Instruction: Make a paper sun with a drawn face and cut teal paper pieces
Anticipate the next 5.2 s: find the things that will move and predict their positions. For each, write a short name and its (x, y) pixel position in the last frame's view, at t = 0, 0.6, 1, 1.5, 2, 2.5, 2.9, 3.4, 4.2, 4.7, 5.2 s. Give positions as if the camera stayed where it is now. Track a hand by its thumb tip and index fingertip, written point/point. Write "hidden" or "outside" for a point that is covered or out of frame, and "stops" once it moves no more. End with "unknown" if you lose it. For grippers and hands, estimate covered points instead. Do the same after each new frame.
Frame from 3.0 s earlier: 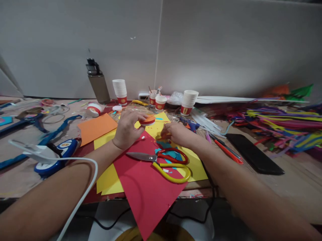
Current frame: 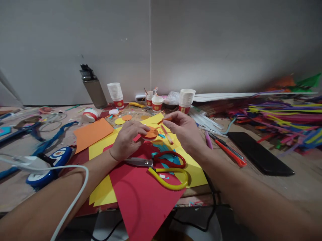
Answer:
paper sun on a cut cup base: (150, 134) (148, 133) (147, 133) (148, 127) (148, 126) (150, 133) (151, 133) (152, 133) (153, 132) (154, 130) (156, 127)
small orange paper strip: (160, 123) (151, 131) (150, 131) (147, 116) (141, 116) hidden hidden hidden hidden hidden hidden
left hand: (143, 135)/(147, 135) (143, 134)/(146, 134) (142, 135)/(145, 134) (150, 130)/(142, 126) (150, 128)/(146, 126) (144, 121)/(145, 126) (145, 122)/(145, 126) (146, 124)/(145, 128) (145, 121)/(148, 127) (135, 116)/(140, 125) (139, 123)/(139, 122)
right hand: (163, 121)/(166, 121) (158, 133)/(155, 133) (157, 135)/(154, 136) (165, 121)/(166, 114) (153, 126)/(157, 128) (152, 131)/(159, 139) (154, 131)/(159, 139) (154, 131)/(160, 138) (155, 130)/(160, 137) (156, 128)/(163, 136) (158, 125)/(164, 134)

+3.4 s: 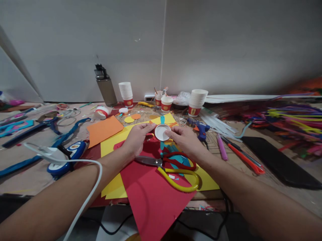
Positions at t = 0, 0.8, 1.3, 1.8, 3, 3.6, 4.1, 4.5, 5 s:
paper sun on a cut cup base: (163, 133) (163, 132) (164, 130) (167, 127) (151, 120) (150, 118) (146, 118) (149, 122) (150, 124)
blue hot glue gun: (201, 129) (201, 129) (201, 129) (201, 129) (198, 127) (208, 109) (198, 109) (195, 114) (194, 115)
small orange paper strip: hidden hidden hidden hidden (157, 111) (155, 107) (154, 118) (152, 130) (154, 133)
left hand: (158, 123)/(156, 128) (156, 121)/(158, 127) (146, 115)/(151, 125) (149, 122)/(149, 121) (151, 122)/(148, 122) (149, 120)/(147, 120) (148, 121)/(143, 115) (147, 123)/(143, 117) (147, 126)/(144, 119)
right hand: (165, 131)/(170, 139) (166, 130)/(170, 138) (167, 128)/(173, 137) (170, 125)/(174, 134) (193, 132)/(201, 134) (201, 121)/(202, 118) (193, 122)/(192, 119) (191, 127)/(191, 125) (191, 128)/(190, 127)

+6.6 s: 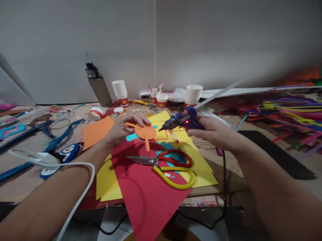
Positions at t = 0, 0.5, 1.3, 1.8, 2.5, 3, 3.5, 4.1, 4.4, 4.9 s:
paper sun on a cut cup base: (145, 132) (143, 122) (144, 121) (144, 120) (145, 121) (145, 120) (146, 127) (151, 134) (151, 135) (153, 135)
blue hot glue gun: (186, 120) (189, 119) (195, 122) stops
small orange paper strip: (147, 144) hidden hidden hidden hidden hidden (149, 130) (149, 142) (149, 145) (150, 139)
small orange paper strip: hidden hidden hidden hidden hidden (166, 127) (168, 120) (174, 126) (173, 122) (167, 128)
left hand: (143, 131)/(142, 125) (143, 124)/(140, 117) (143, 124)/(141, 116) (144, 124)/(142, 116) (145, 123)/(142, 116) (145, 123)/(142, 117) (147, 129)/(144, 122) (153, 132)/(149, 129) (153, 134)/(149, 130) (154, 136)/(151, 130)
right hand: (186, 131)/(184, 126) (187, 124)/(192, 126) (167, 130)/(166, 134) (169, 130)/(166, 133) (171, 132)/(167, 134) (170, 132)/(168, 131) (169, 120)/(171, 119) (172, 121)/(176, 121) (171, 124)/(173, 123) (169, 127)/(171, 127)

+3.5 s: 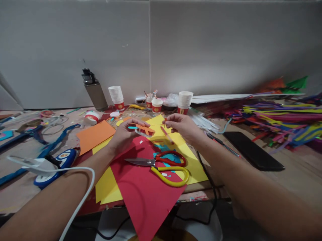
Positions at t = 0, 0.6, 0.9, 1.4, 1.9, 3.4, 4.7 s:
paper sun on a cut cup base: (144, 130) (149, 136) (149, 137) (151, 137) (149, 132) (151, 127) (152, 127)
small orange paper strip: (147, 133) (147, 144) (148, 146) (148, 141) hidden (152, 115) (156, 118)
small orange paper strip: (164, 123) (169, 128) (168, 125) (163, 131) (161, 131) (162, 129) (164, 132)
left hand: (145, 132)/(142, 126) (151, 135)/(146, 132) (151, 136)/(147, 133) (151, 138)/(149, 133) (153, 137)/(149, 131) (154, 133)/(152, 128) (153, 132)/(152, 131)
right hand: (164, 124)/(166, 123) (168, 124)/(171, 124) (166, 127)/(169, 126) (165, 129)/(166, 129) (164, 130)/(166, 129) (162, 129)/(160, 133) (166, 126)/(164, 128)

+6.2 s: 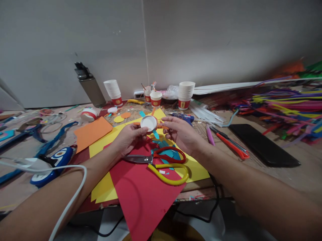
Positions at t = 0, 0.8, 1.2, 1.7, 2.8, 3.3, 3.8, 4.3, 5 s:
paper sun on a cut cup base: (149, 124) (149, 125) (150, 127) (149, 126) (144, 120) (146, 122) stops
small orange paper strip: (153, 112) (154, 114) (156, 114) (154, 114) (148, 108) (150, 109) stops
left hand: (149, 128)/(150, 127) (150, 130)/(149, 127) (149, 132)/(148, 128) (148, 130)/(149, 127) (144, 123)/(142, 124) (146, 126)/(145, 125) stops
right hand: (162, 123)/(163, 120) (163, 123)/(163, 120) (161, 126)/(161, 120) (166, 119)/(168, 116) (165, 118)/(164, 122) (161, 122)/(157, 125) (161, 121)/(161, 125) (162, 123)/(166, 126) (158, 125)/(156, 130)

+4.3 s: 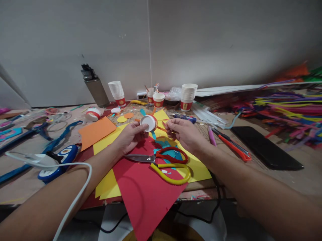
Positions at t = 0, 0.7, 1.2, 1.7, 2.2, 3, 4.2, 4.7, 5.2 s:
paper sun on a cut cup base: (148, 123) (149, 123) (150, 124) (151, 125) (151, 125) (149, 123) (143, 120) (151, 129) (149, 133)
blue hot glue gun: (189, 120) (189, 120) (189, 120) (189, 120) (189, 120) hidden hidden (184, 120) (195, 104)
small orange paper strip: (153, 112) (154, 112) (156, 113) (157, 114) (156, 114) (153, 111) (148, 110) (153, 141) (151, 147)
small orange paper strip: (162, 129) (160, 127) (161, 128) (162, 129) (161, 130) (162, 127) (155, 125) (161, 137) (161, 140)
left hand: (148, 125)/(149, 124) (149, 125)/(150, 125) (151, 126)/(150, 126) (151, 126)/(150, 127) (152, 126)/(151, 127) (149, 124)/(150, 124) (143, 122)/(138, 122) (146, 130)/(146, 125) (141, 130)/(147, 128)
right hand: (165, 124)/(168, 127) (161, 126)/(158, 130) (161, 130)/(158, 129) (160, 131)/(159, 130) (160, 130)/(159, 130) (173, 114)/(178, 118) (173, 125)/(172, 125) (183, 128)/(190, 122) (187, 115)/(190, 112)

